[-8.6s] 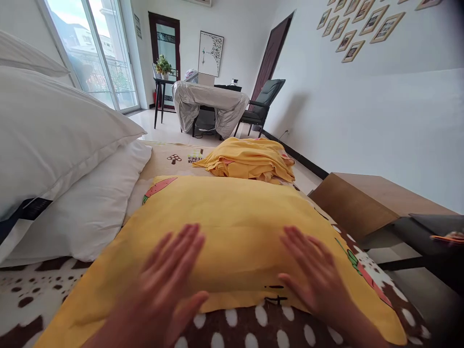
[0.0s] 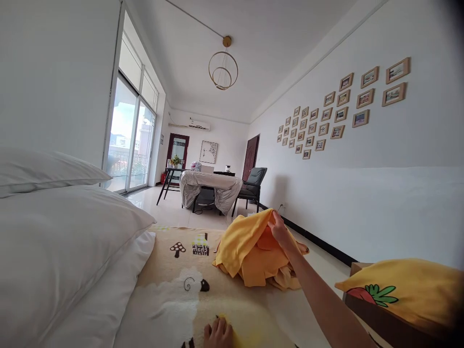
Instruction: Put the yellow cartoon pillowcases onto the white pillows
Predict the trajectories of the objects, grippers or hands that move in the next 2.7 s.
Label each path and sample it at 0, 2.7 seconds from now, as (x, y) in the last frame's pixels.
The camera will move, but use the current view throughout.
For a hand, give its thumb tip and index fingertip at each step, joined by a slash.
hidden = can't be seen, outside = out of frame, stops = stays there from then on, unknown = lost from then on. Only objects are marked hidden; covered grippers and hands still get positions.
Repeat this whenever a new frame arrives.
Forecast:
yellow carrot and rabbit pillowcase: (245, 244) (242, 310)
right hand: (269, 221)/(267, 209) (334, 283)/(334, 280)

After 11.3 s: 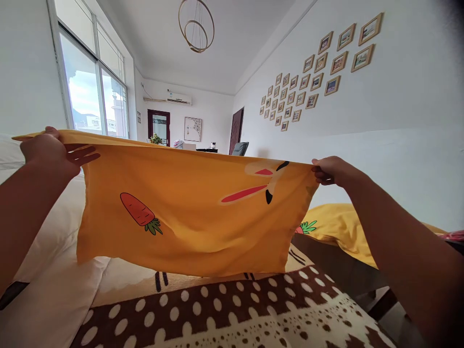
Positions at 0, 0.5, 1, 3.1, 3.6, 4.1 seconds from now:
yellow carrot and rabbit pillowcase: hidden (209, 205) (206, 228) (208, 310) stops

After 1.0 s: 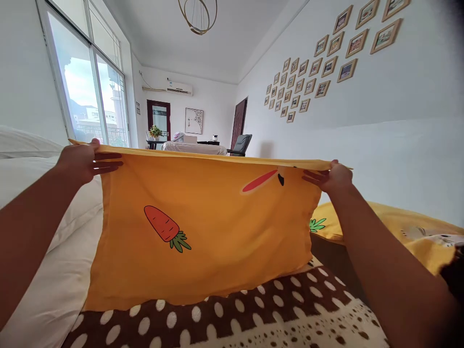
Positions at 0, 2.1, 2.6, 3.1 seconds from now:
yellow carrot and rabbit pillowcase: (207, 227) (207, 320) stops

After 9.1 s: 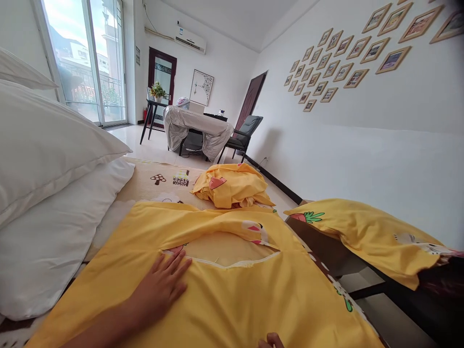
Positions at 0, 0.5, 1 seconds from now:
left hand: (189, 282)/(193, 259) (212, 325)/(224, 291) (178, 254)/(179, 257)

